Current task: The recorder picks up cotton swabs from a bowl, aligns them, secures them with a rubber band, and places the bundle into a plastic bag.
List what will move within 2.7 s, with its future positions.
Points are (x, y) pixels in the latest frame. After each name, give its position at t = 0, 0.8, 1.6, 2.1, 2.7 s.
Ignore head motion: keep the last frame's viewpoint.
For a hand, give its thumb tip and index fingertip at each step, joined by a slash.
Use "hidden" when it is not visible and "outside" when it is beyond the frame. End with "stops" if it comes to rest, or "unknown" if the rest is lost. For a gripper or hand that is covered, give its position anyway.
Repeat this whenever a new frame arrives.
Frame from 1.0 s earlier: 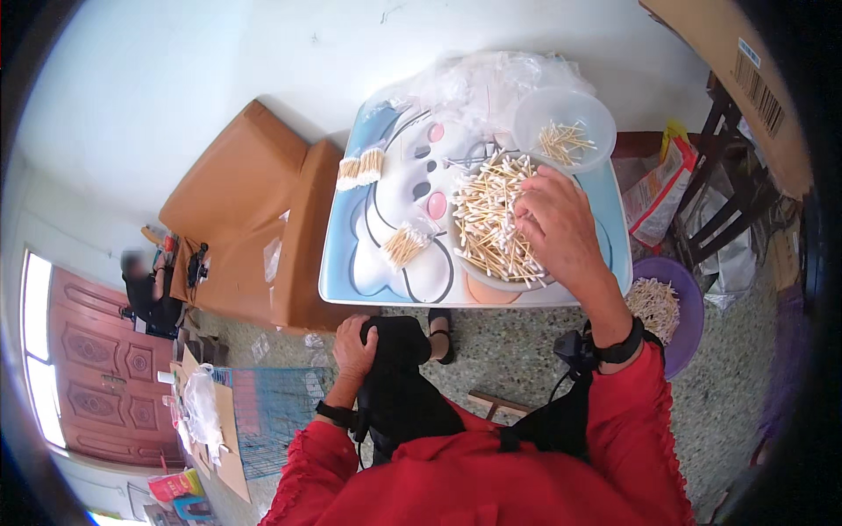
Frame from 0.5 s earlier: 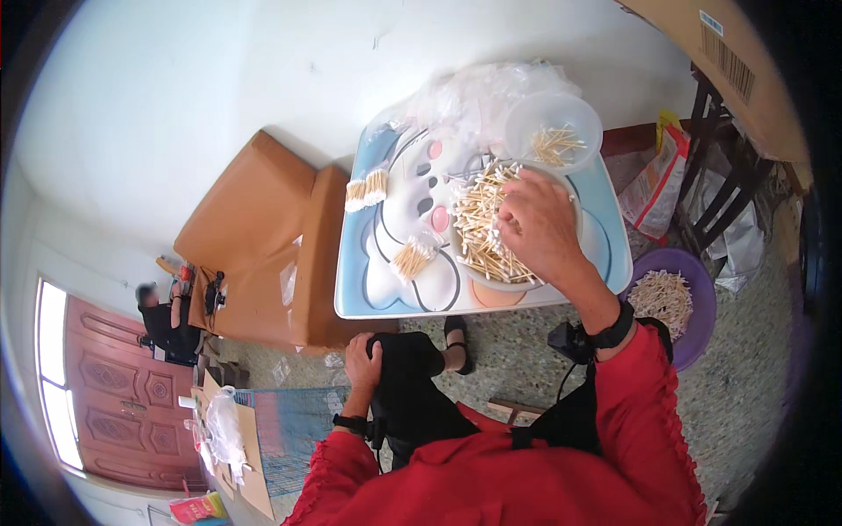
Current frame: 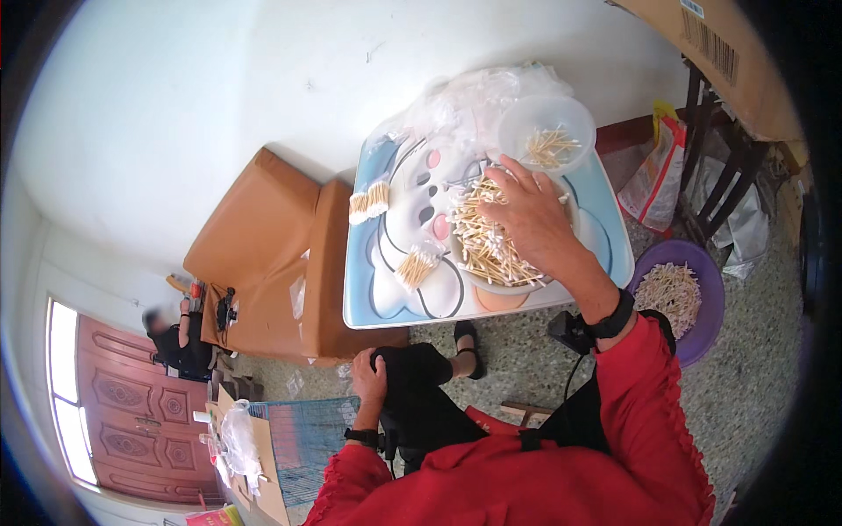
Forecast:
single wooden cotton swab: hidden hidden (483, 222) (454, 254) (463, 257)
left hand: (379, 358)/(372, 351) (377, 360)/(371, 353) (477, 250)/(493, 256) (442, 258)/(447, 257) (453, 268)/(451, 261)
right hand: (508, 218)/(495, 210) (493, 220)/(492, 214) (487, 225)/(481, 221) (465, 256)/(461, 249) (467, 256)/(464, 251)

